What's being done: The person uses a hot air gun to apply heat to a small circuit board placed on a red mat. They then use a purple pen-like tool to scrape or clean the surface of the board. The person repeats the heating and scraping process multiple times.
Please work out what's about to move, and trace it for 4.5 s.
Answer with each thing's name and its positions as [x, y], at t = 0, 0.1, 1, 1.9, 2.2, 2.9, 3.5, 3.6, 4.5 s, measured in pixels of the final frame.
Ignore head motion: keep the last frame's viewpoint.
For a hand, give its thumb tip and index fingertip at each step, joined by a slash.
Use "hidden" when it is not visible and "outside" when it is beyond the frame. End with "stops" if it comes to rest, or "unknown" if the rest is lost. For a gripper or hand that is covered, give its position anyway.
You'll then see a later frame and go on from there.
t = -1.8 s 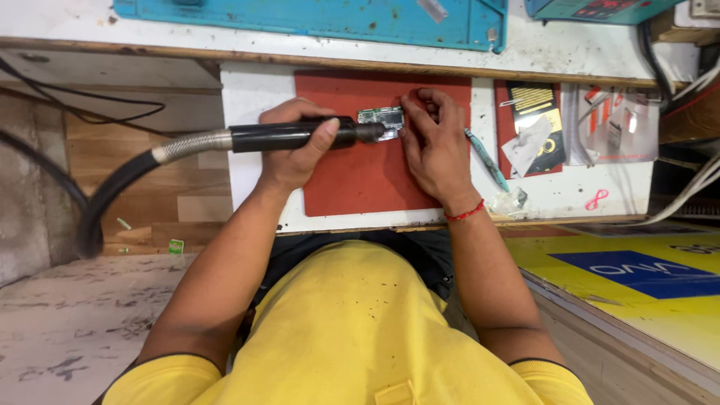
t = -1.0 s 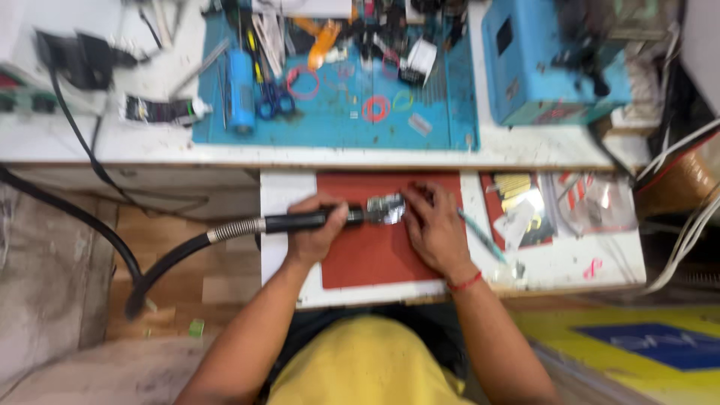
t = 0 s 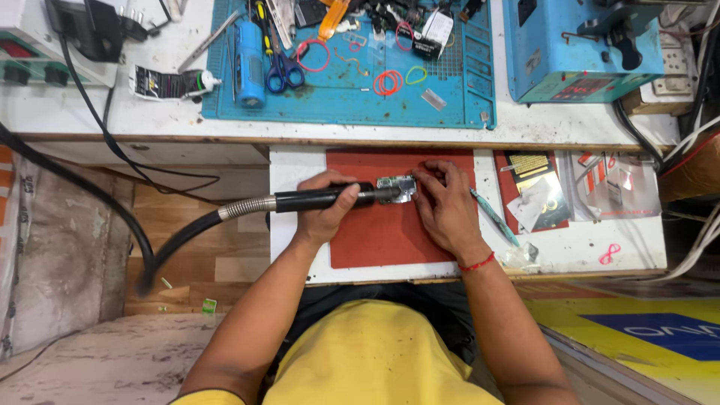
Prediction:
left hand: [354, 189]/[352, 186] [350, 182]/[350, 179] [342, 202]/[345, 200] [345, 186]/[344, 186] [348, 184]/[345, 183] [349, 186]/[349, 185] [351, 189]/[351, 187] [355, 190]/[353, 188] [357, 193]/[353, 188]

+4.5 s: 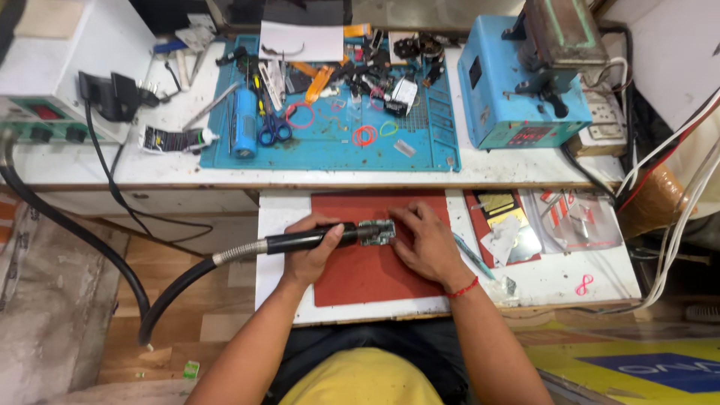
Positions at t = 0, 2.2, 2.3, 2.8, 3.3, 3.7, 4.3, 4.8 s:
black hot air gun with hose: [312, 239] [329, 248] [329, 244] [331, 237] [300, 239] [295, 238] [301, 240] [292, 235]
left hand: [341, 229]/[338, 225] [75, 289]/[84, 293] [180, 321]/[194, 307] [310, 318]/[290, 303] [334, 234]/[332, 227] [325, 224]/[324, 223] [333, 230]/[329, 224] [324, 228]/[324, 225]
right hand: [391, 240]/[391, 210] [359, 253]/[353, 222] [359, 251]/[354, 220] [362, 244]/[357, 216] [374, 244]/[381, 220] [396, 231]/[402, 217] [389, 239]/[393, 222] [382, 243]/[380, 223]

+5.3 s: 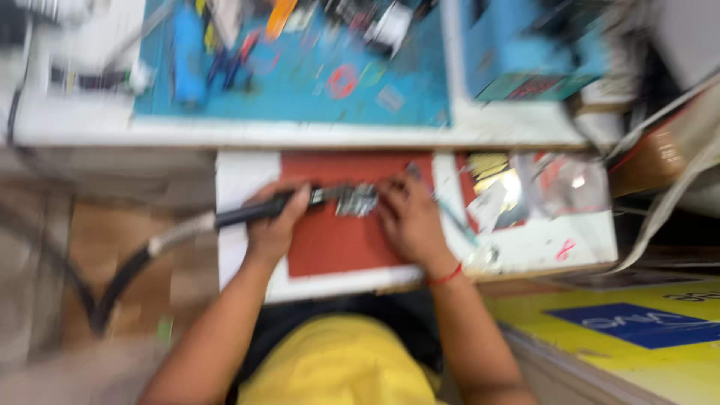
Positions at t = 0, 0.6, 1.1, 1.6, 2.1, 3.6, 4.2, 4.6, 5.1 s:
black hot air gun with hose: [266, 209] [279, 215] [274, 207] [272, 205] [281, 211] [281, 203] stops
left hand: [309, 196]/[309, 189] [315, 201]/[316, 191] [310, 197]/[310, 186] [308, 193]/[308, 182] [316, 197]/[315, 183] [319, 194]/[316, 186] [323, 195]/[318, 184] [326, 201]/[317, 176] [328, 205]/[322, 185]

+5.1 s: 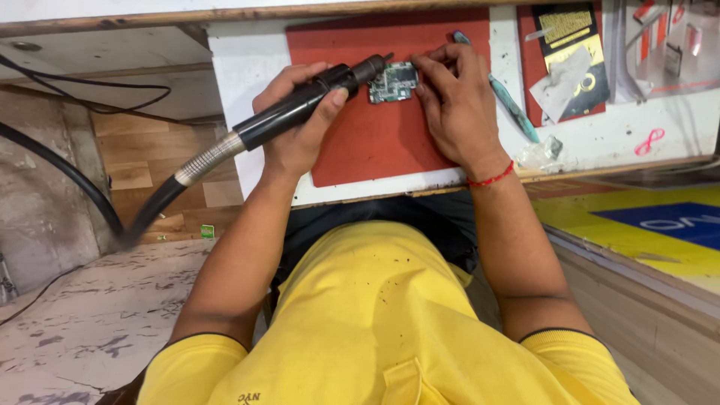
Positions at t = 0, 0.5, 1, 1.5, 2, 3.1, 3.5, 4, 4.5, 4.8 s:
black hot air gun with hose: [296, 108] [300, 118] [295, 119] [303, 120] [302, 121] [301, 126] [289, 113] [297, 123] [302, 127] [304, 119]

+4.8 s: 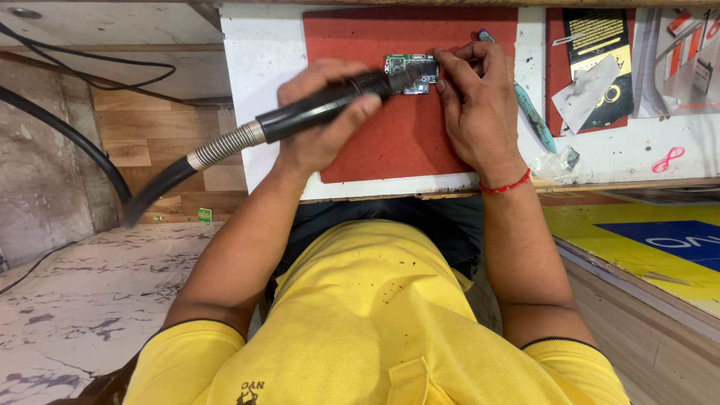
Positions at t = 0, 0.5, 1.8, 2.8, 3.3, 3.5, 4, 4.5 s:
black hot air gun with hose: [324, 106] [314, 111] [320, 102] [322, 101] [303, 93] [310, 94] [314, 105] [316, 97]
left hand: [372, 104]/[364, 73] [363, 103]/[354, 74] [373, 103]/[364, 76] [374, 103]/[361, 71] [357, 86]/[352, 68] [359, 86]/[353, 68] [361, 91]/[355, 73] [367, 97]/[357, 70]

